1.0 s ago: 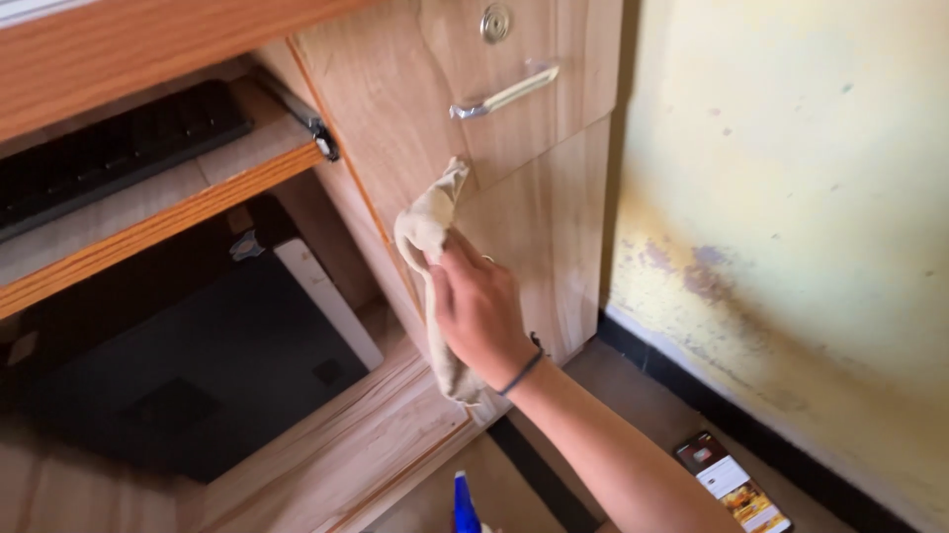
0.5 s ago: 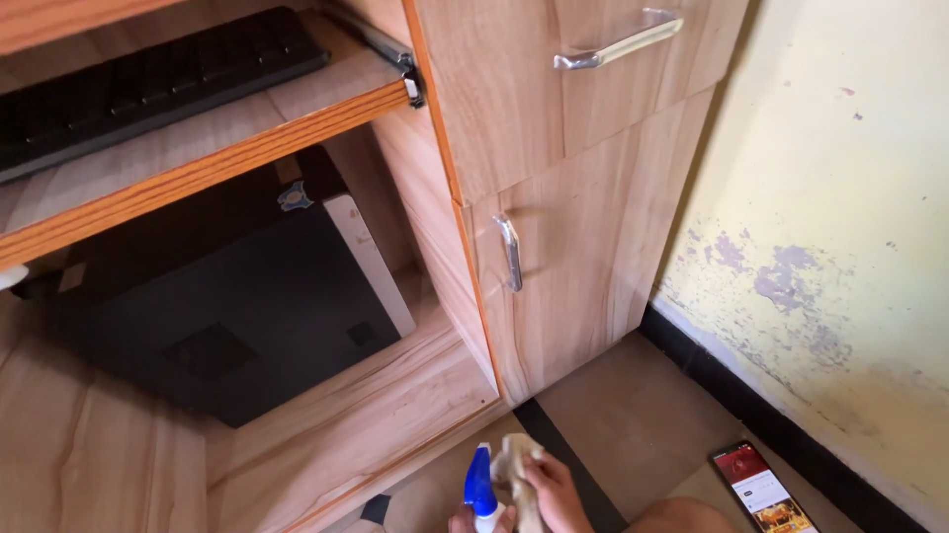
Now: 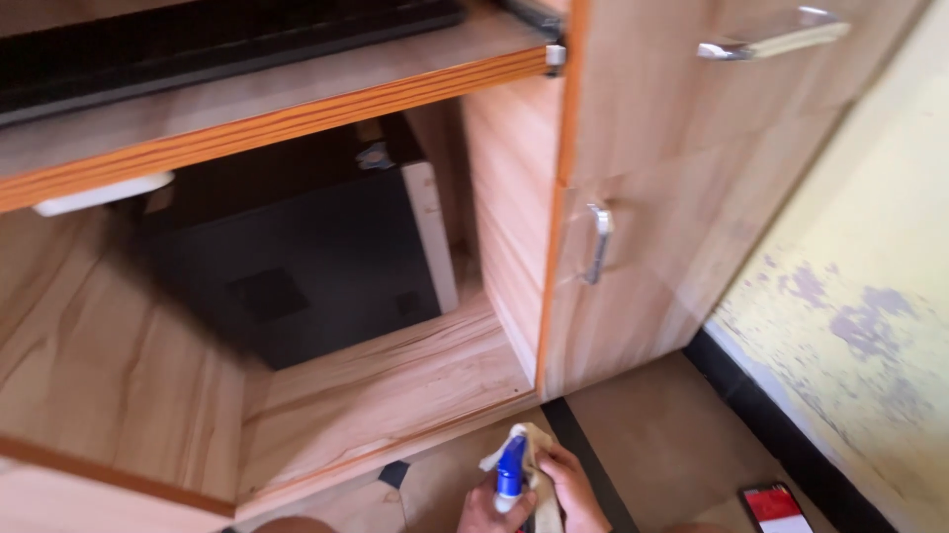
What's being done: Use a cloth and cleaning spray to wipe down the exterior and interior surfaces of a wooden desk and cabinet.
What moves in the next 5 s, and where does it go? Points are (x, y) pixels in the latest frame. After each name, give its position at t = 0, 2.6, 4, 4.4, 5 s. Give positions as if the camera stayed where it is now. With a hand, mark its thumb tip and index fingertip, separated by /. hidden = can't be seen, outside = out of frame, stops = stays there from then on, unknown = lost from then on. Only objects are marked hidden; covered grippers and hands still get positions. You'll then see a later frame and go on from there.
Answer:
beige cleaning cloth: (540, 471) (611, 69) (777, 161) (664, 215) (597, 437)
right hand: (538, 452)/(530, 443) (602, 80)/(618, 70) (854, 79)/(903, 39) (707, 140)/(717, 137) (612, 395)/(606, 385)

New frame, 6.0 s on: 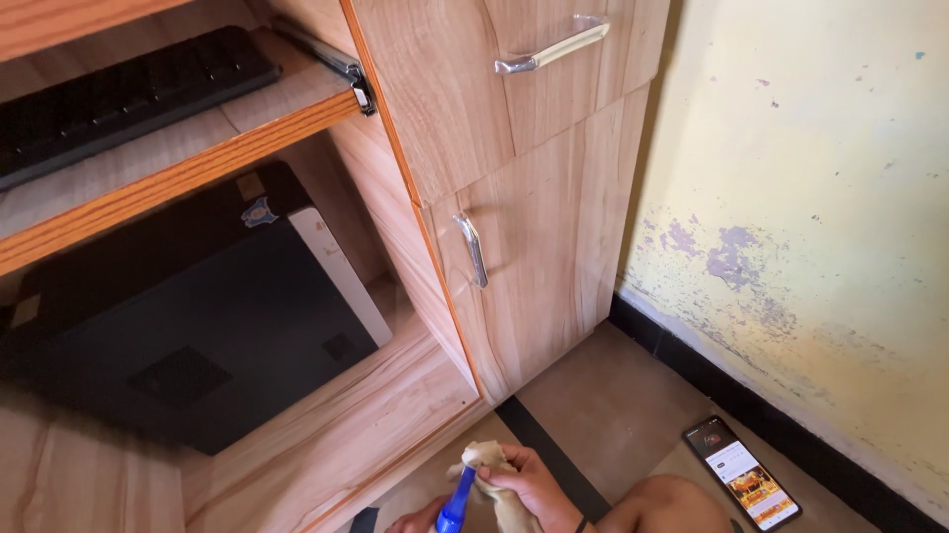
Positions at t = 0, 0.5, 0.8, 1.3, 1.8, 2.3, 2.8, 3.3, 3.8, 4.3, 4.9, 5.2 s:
beige cleaning cloth: (498, 481) (512, 464) (497, 320) (478, 308) (504, 263) (512, 288) (587, 189) (598, 212) (569, 195) (527, 254) (488, 306) (501, 237)
left hand: (448, 522)/(454, 492) (473, 518)/(456, 475) (476, 517)/(459, 477) (469, 523)/(454, 480) (472, 519)/(457, 477) (476, 522)/(461, 477) stops
right hand: (482, 474)/(473, 461) (521, 436)/(508, 420) (501, 310)/(505, 294) (488, 300)/(482, 303) (513, 226)/(536, 223) (519, 276)/(517, 265) (598, 178)/(592, 169) (612, 196)/(619, 177) (573, 200)/(570, 184) (528, 234)/(539, 223) (500, 280)/(496, 269) (489, 242)/(491, 222)

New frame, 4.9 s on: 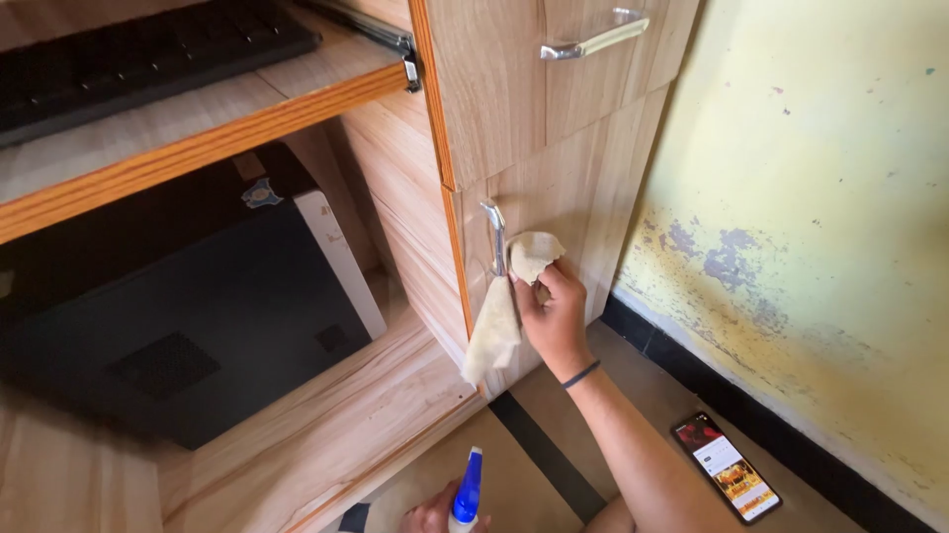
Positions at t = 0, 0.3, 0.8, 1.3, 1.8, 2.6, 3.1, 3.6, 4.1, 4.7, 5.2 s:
beige cleaning cloth: (507, 296) (527, 226) (630, 173) (531, 315) (500, 477) (498, 457) (500, 458) (513, 444) (522, 339) (496, 246) (498, 321)
spray bottle with blue nozzle: (466, 506) (466, 505) (467, 508) (464, 507) (471, 524) (475, 527) (473, 522) (472, 513) (473, 511) (469, 498) (469, 502)
left hand: (483, 519)/(467, 471) (483, 518)/(465, 473) (485, 521)/(468, 474) (485, 519)/(466, 473) (495, 516)/(471, 479) (497, 503)/(483, 482) (495, 499)/(478, 479) (490, 490)/(471, 473) (497, 502)/(465, 472) (492, 499)/(459, 472) (499, 512)/(456, 463)
right hand: (519, 270)/(516, 258) (515, 230)/(519, 210) (650, 143)/(651, 140) (539, 305)/(547, 290) (499, 461)/(494, 458) (490, 441)/(483, 433) (489, 436)/(485, 447) (501, 423)/(497, 430) (515, 331)/(523, 322) (478, 246)/(502, 230) (489, 299)/(496, 288)

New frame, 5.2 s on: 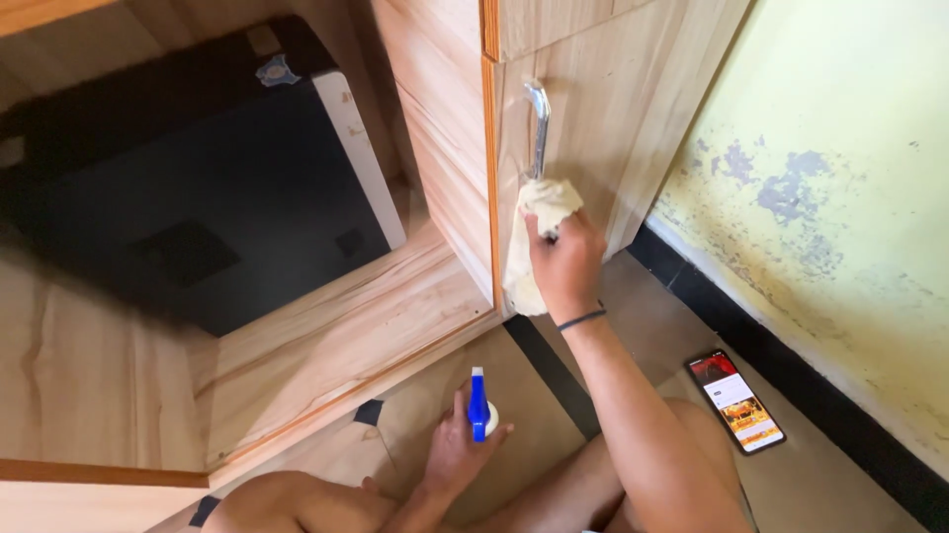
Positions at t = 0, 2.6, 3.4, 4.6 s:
beige cleaning cloth: (534, 234) (502, 195) (515, 270) (498, 373)
right hand: (527, 209)/(536, 198) (509, 174)/(515, 168) (514, 270)/(520, 262) (490, 351)/(478, 344)

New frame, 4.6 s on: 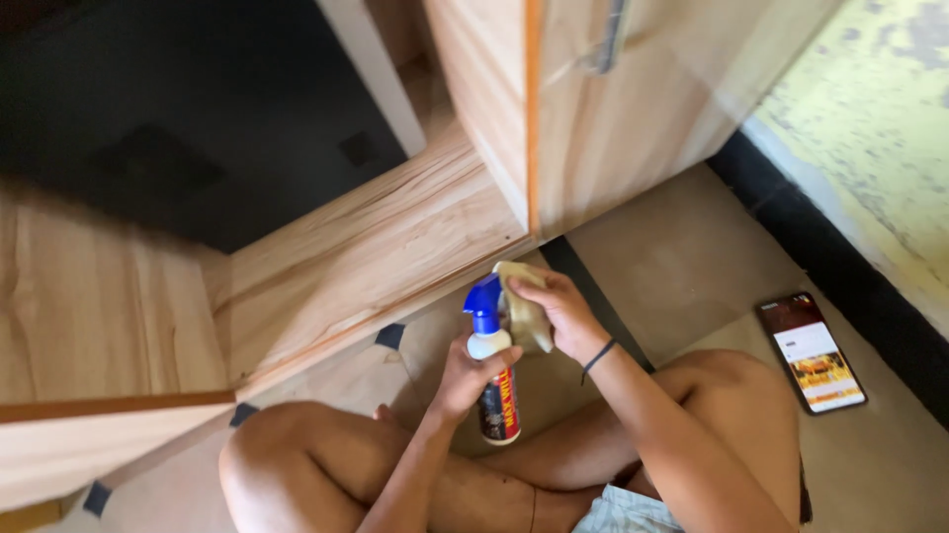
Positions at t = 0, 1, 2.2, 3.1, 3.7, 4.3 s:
beige cleaning cloth: (522, 303) (594, 222) (599, 127) (617, 109) outside outside
spray bottle with blue nozzle: (492, 360) (489, 341) (490, 340) (539, 341) stops
left hand: (517, 353)/(510, 336) (522, 347)/(489, 304) (503, 366)/(465, 307) outside outside outside
right hand: (515, 281)/(502, 271) (600, 195)/(606, 191) (585, 110)/(605, 90) (619, 74)/(627, 64) outside outside

